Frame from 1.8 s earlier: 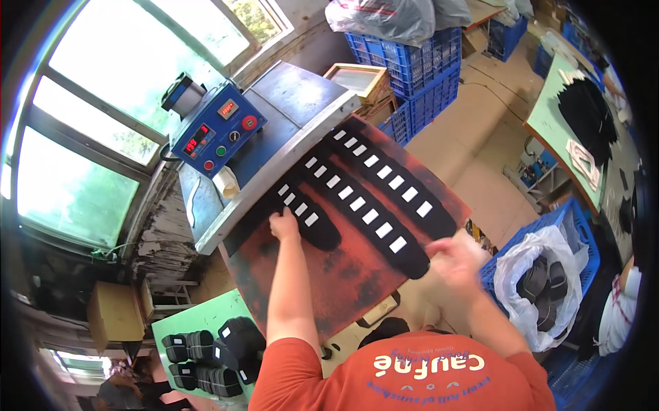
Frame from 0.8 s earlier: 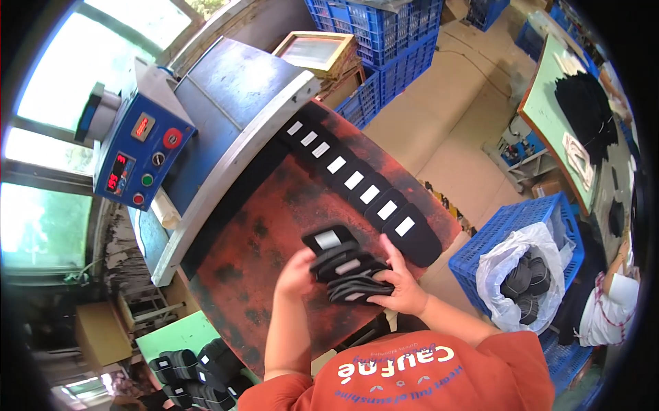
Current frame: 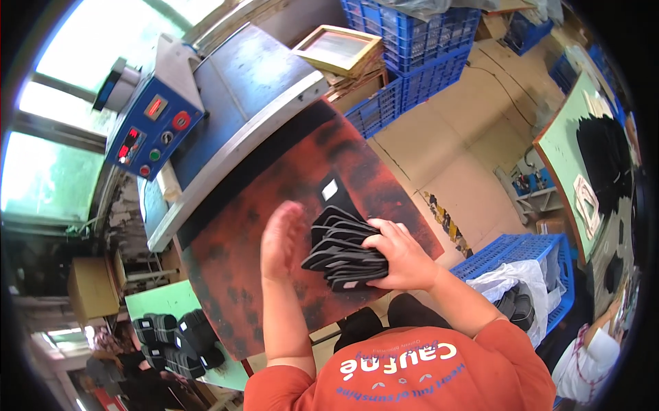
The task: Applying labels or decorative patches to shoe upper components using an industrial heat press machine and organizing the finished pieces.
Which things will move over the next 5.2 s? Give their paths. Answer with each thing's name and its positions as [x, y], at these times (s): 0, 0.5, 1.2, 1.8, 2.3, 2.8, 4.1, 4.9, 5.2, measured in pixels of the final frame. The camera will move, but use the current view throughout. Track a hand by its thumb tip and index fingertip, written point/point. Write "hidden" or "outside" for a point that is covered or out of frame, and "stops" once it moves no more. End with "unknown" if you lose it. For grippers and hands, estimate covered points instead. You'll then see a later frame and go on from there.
stack of black labeled shoe pieces: [345, 252] [333, 272] [337, 263] [302, 287] [232, 360] [231, 351] [506, 307] hidden hidden
stack of black labeled shoe pieces: [196, 329] [196, 329] [196, 329] [196, 329] [196, 329] [196, 329] hidden [207, 314] [195, 317]
left hand: [285, 223]/[295, 208] [295, 237]/[318, 227] [320, 276]/[313, 226] [242, 336]/[239, 334] [224, 363]/[224, 365] [221, 376]/[228, 375] [357, 353]/[361, 344] [226, 332]/[228, 329] [212, 328]/[219, 324]
right hand: [371, 283]/[365, 248] [361, 302]/[344, 249] [357, 286]/[330, 239] [308, 308]/[298, 263] [235, 364]/[227, 347] [221, 370]/[216, 354] [507, 321]/[507, 318] [201, 320]/[209, 291] [192, 318]/[192, 303]

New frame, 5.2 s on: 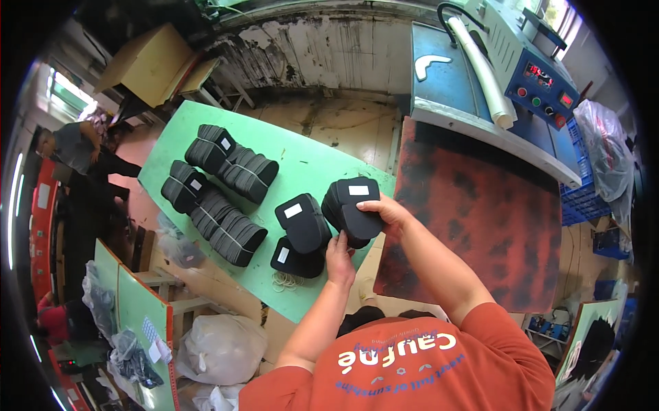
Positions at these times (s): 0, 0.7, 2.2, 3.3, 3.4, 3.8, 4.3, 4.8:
stack of black labeled shoe pieces: [355, 209] [459, 246] [561, 255] [567, 261] [562, 262] [552, 265] [551, 276] [551, 280]
left hand: [338, 232]/[348, 235] [451, 258]/[428, 225] [538, 214]/[535, 207] [529, 216]/[526, 207] [534, 225]/[533, 214] [537, 242]/[538, 239] [536, 251]/[533, 242] [537, 253]/[533, 248]
right hand: [360, 208]/[356, 191] [463, 246]/[465, 227] [557, 258]/[549, 247] [564, 264]/[556, 253] [558, 263]/[551, 254] [551, 265]/[544, 256] [550, 273]/[545, 264] [551, 279]/[545, 270]

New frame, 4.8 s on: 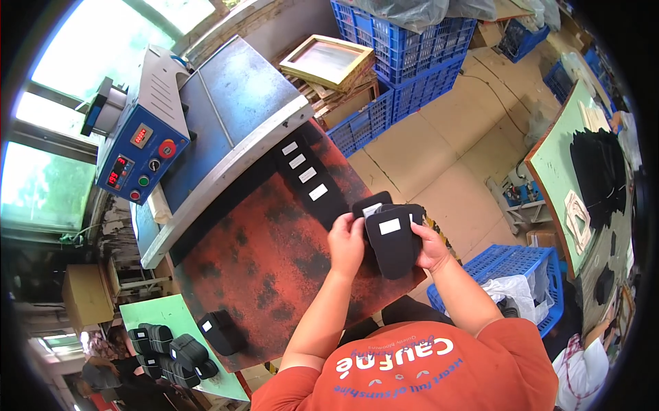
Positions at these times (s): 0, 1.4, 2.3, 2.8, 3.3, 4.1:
stack of black labeled shoe pieces: [394, 240] [392, 266] [340, 240] [321, 222] hidden hidden
stack of black labeled shoe pieces: [221, 333] [221, 333] [221, 333] [221, 333] [221, 333] [235, 326]
left hand: [356, 220]/[351, 216] [359, 259]/[352, 250] [246, 195]/[246, 199] [252, 206]/[247, 201] [262, 217]/[252, 211] [236, 329]/[223, 320]
right hand: [410, 224]/[394, 219] [410, 239]/[398, 232] [365, 213]/[339, 214] [332, 202]/[320, 199] [302, 232]/[306, 215] [242, 322]/[255, 294]

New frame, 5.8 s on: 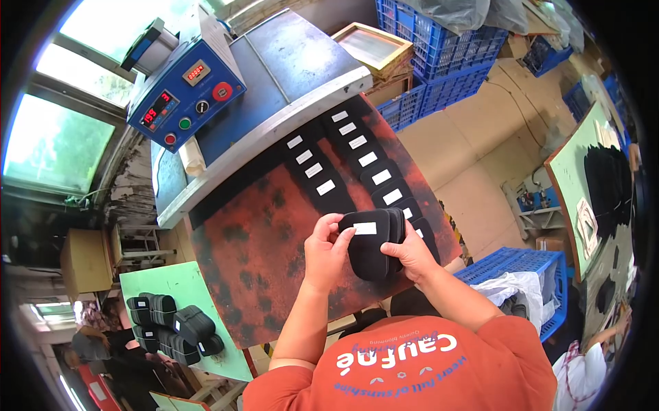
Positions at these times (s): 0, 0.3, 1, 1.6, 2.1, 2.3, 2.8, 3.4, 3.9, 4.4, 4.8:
stack of black labeled shoe pieces: [373, 244] [375, 248] [394, 248] [387, 256] [399, 268] [418, 266] [384, 262] [320, 231] [309, 231] [320, 233] [323, 248]
black shoe piece with white label: hidden hidden hidden hidden hidden hidden [359, 255] [265, 173] stops
left hand: [350, 231]/[342, 220] [348, 232]/[343, 225] [324, 214]/[317, 209] [357, 245]/[351, 234] [357, 253]/[350, 245] [353, 259]/[350, 254] [340, 258]/[339, 255] [294, 206]/[293, 198] [288, 212]/[286, 203] [290, 224]/[287, 214] [300, 237]/[296, 227]
right hand: [380, 247]/[383, 217] [382, 252]/[386, 220] [408, 241]/[404, 222] [401, 247]/[398, 225] [416, 254]/[410, 237] [436, 253]/[426, 236] [388, 249]/[385, 229] [339, 221]/[343, 207] [333, 216]/[334, 205] [342, 218]/[339, 207] [346, 227]/[342, 216]

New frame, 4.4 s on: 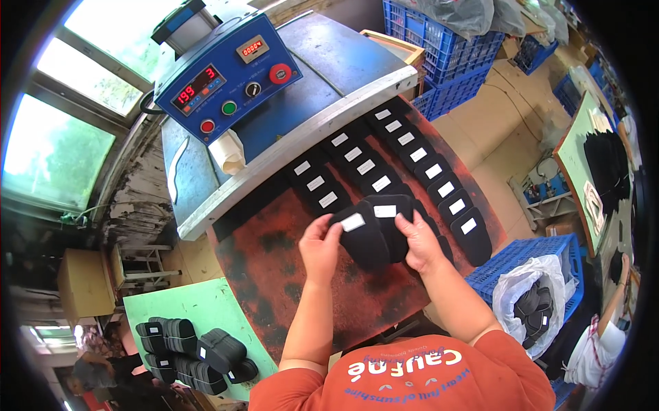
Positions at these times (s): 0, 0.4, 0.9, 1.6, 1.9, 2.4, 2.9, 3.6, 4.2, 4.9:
stack of black labeled shoe pieces: [389, 228] [387, 244] [405, 245] hidden hidden hidden hidden hidden hidden hidden
stack of black labeled shoe pieces: [220, 349] [220, 349] [220, 349] [220, 349] [220, 349] [220, 349] [217, 345] [235, 323] [337, 271] [330, 257]
black shoe piece with white label: hidden hidden hidden [390, 282] [381, 285] [392, 297] [392, 296] [392, 296] hidden hidden
left hand: [340, 225]/[334, 216] [352, 238]/[346, 229] [356, 256]/[347, 246] [363, 275]/[359, 274] [349, 282]/[346, 283] [370, 286]/[364, 285] [221, 345]/[212, 356] [234, 329]/[220, 321] [261, 210]/[262, 210] [276, 223]/[268, 215]
right hand: [400, 213]/[392, 203] [403, 222]/[394, 214] [419, 227]/[404, 221] [406, 257]/[398, 247] [417, 269]/[412, 256] [423, 277]/[419, 269] [351, 304]/[345, 299] [240, 321]/[237, 307] [354, 270]/[345, 248] [347, 245]/[343, 233]

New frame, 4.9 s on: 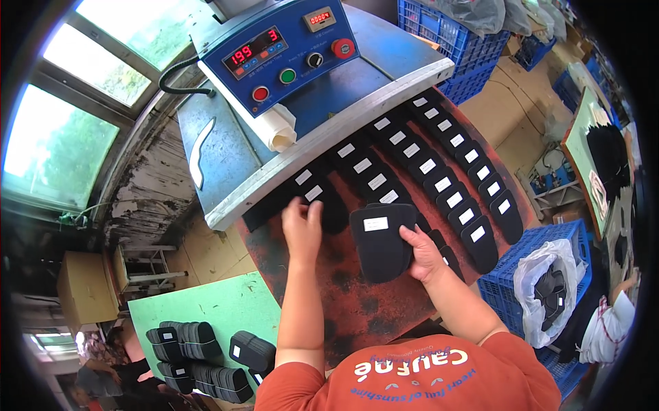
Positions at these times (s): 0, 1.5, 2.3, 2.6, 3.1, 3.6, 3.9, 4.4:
stack of black labeled shoe pieces: [383, 241] [397, 274] [424, 270] [423, 280] [422, 287] [425, 309] [448, 288] [404, 280]
black shoe piece with white label: hidden hidden [394, 277] [374, 273] [370, 267] [370, 267] [370, 267] hidden
black shoe piece with white label: hidden hidden hidden hidden hidden [416, 306] [392, 300] hidden
left hand: [317, 210]/[307, 201] [363, 263]/[361, 266] [367, 273]/[364, 273] [356, 271]/[345, 265] [378, 284]/[367, 275] [390, 306]/[388, 308] [373, 301]/[369, 303] [324, 271]/[330, 272]
right hand: [400, 228]/[391, 217] [410, 255]/[400, 243] [428, 254]/[419, 246] [429, 259]/[423, 247] [437, 254]/[416, 257] [437, 272]/[415, 280] [455, 263]/[442, 254] [419, 258]/[411, 237]

